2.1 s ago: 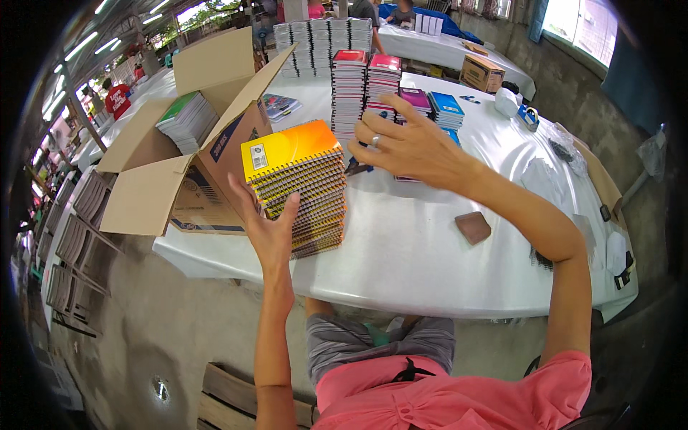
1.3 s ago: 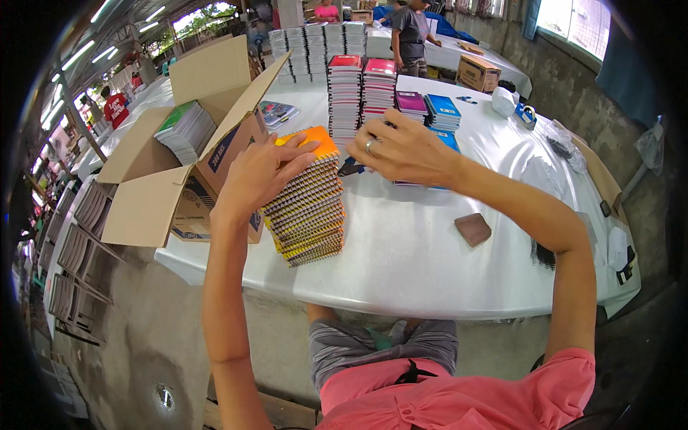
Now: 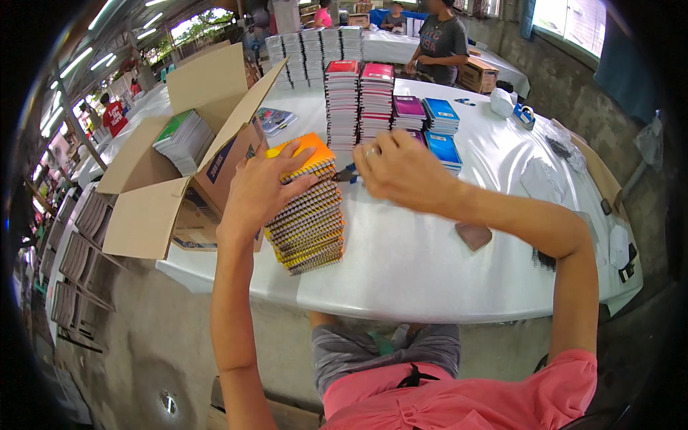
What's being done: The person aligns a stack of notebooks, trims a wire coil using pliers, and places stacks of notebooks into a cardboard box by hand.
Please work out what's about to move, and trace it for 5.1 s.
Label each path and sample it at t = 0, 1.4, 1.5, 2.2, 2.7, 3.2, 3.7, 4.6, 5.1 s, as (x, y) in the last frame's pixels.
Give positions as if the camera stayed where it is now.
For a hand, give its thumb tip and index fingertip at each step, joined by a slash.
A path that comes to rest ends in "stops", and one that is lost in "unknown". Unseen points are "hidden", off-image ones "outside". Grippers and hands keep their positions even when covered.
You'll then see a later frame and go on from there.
blue-handled pliers: (348, 174) (352, 174) (348, 170) (343, 166) (357, 166) (344, 162) (351, 150) (396, 199) (429, 265)
left hand: (313, 182)/(305, 154) (315, 183)/(307, 150) (313, 184)/(306, 153) (309, 194)/(309, 153) (317, 185)/(311, 152) (317, 183)/(310, 150) (317, 180)/(310, 151) (318, 183)/(310, 151) (283, 158)/(277, 128)
right hand: (375, 173)/(367, 162) (378, 153)/(357, 143) (376, 142)/(348, 141) (366, 153)/(343, 153) (380, 146)/(360, 139) (370, 149)/(355, 149) (370, 119)/(347, 127) (401, 211)/(408, 176) (418, 242)/(416, 213)

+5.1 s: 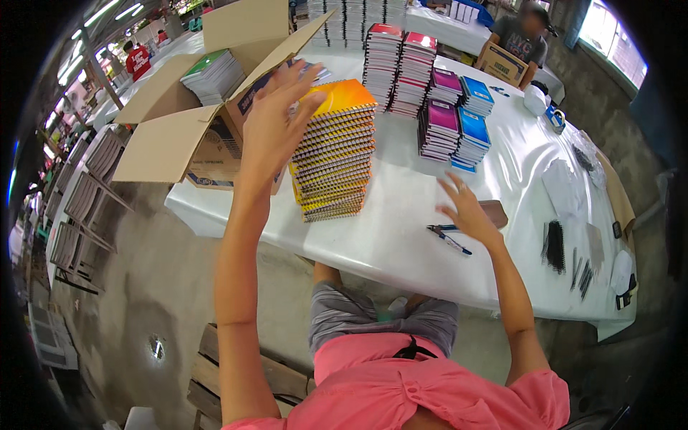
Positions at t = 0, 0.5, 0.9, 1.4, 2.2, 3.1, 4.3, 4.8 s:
stack of yellow-orange spiral notebooks: (332, 150) (325, 147) (322, 149) (310, 150) (311, 149) (308, 149) (336, 131) (339, 124)
left hand: (322, 94)/(319, 68) (274, 104)/(266, 91) (251, 130)/(257, 116) (271, 172)/(287, 165) (310, 221)/(299, 186) (317, 234)/(284, 213) (349, 206)/(319, 174) (331, 204)/(333, 183)
right hand: (436, 209)/(438, 181) (370, 69)/(345, 83) (404, 94)/(374, 93) (363, 141)/(334, 145) (363, 147)/(337, 148) (364, 156)/(339, 158) (364, 191)/(365, 179) (355, 199)/(358, 182)

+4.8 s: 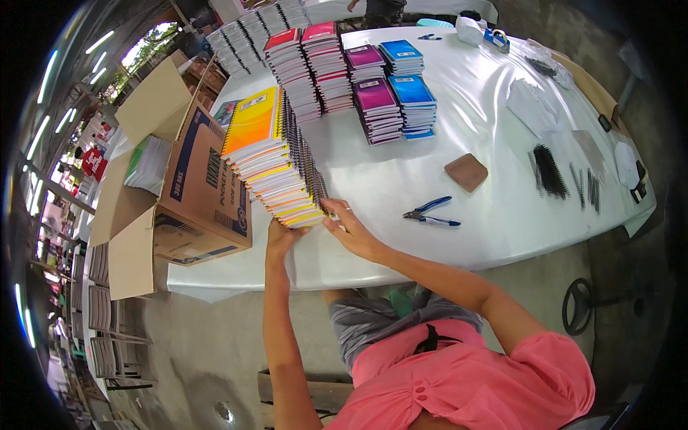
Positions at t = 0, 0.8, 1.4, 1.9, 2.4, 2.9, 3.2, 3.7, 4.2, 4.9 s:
stack of yellow-orange spiral notebooks: (273, 159) (282, 150) (270, 125) (268, 113) (269, 114) (269, 114) (269, 113) (268, 110) (263, 105) (251, 105)
left hand: (309, 229)/(303, 208) (327, 217)/(278, 213) (315, 180)/(267, 190) (311, 165)/(265, 176) (281, 183)/(257, 173) (280, 182)/(278, 171) (300, 178)/(273, 164) (314, 148)/(279, 173) (299, 146)/(268, 162) (282, 139)/(257, 165)
right hand: (324, 220)/(321, 201) (339, 229)/(334, 200) (429, 222)/(424, 194) (442, 226)/(440, 208) (442, 228)/(440, 214) (445, 224)/(445, 214) (443, 225)/(443, 214) stops

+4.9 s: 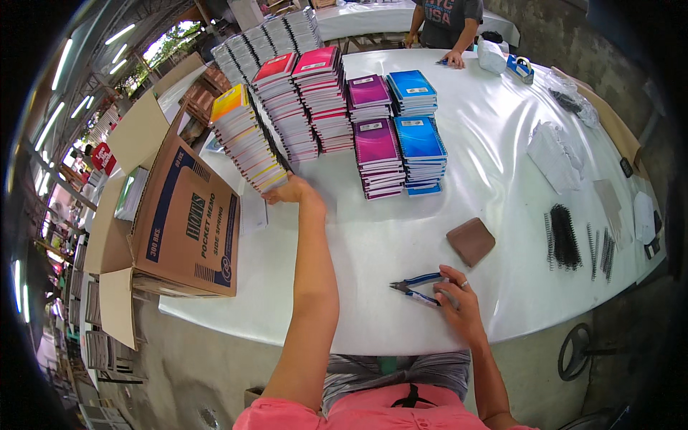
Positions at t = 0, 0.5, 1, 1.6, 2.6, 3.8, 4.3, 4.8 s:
stack of yellow-orange spiral notebooks: (249, 138) (254, 125) (254, 115) (260, 109) (256, 113) (261, 110) (246, 81) (246, 81)
blue-handled pliers: (417, 287) (422, 288) (424, 289) (428, 289) (428, 291) (435, 296) (429, 285) (422, 278)
left hand: (284, 173)/(256, 198) (288, 163)/(261, 183) (286, 154)/(257, 170) (292, 148)/(264, 164) (233, 150)/(236, 150) (263, 142)/(273, 143) (286, 190)/(280, 179) (278, 224)/(276, 200)
right hand: (439, 297)/(436, 289) (444, 296)/(442, 289) (448, 294)/(445, 288) (451, 293)/(446, 289) (452, 294)/(448, 290) (455, 298)/(452, 293) (453, 289)/(451, 286) (440, 283)/(442, 272)

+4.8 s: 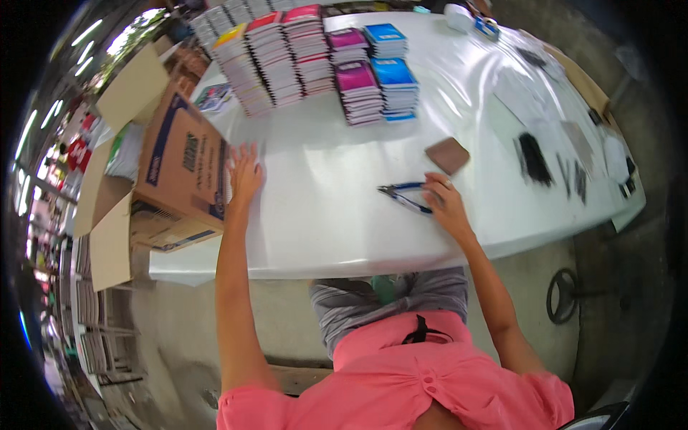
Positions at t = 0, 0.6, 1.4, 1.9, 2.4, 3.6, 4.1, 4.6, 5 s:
blue-handled pliers: (405, 193) (453, 170) stops
left hand: (262, 167)/(258, 144) (306, 228)/(294, 207) (299, 269)/(290, 236) (86, 250)/(75, 223) (115, 226)/(108, 204) (115, 229)/(111, 201) unknown
right hand: (423, 197)/(424, 186) (446, 187)/(454, 169) (101, 106)/(108, 104) (165, 124)/(185, 132) (153, 132)/(174, 141) (137, 128)/(160, 141) (145, 126)/(163, 145) (158, 118)/(168, 141) (159, 124)/(170, 142)

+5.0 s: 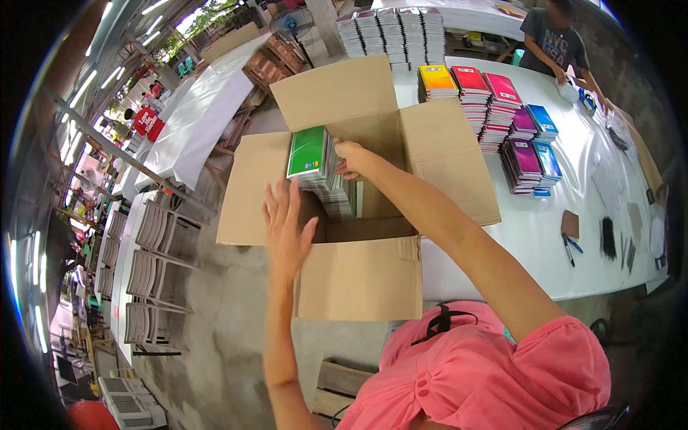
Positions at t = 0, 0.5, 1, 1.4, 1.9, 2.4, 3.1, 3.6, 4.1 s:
left hand: (307, 218)/(299, 182) (324, 181)/(345, 164) (321, 177)/(334, 162) (322, 175)/(332, 160) stops
right hand: (330, 137)/(336, 159) (347, 122)/(346, 136) (336, 124)/(337, 141) (334, 132)/(333, 153) (329, 156)/(330, 166) (331, 163)/(332, 168) stops

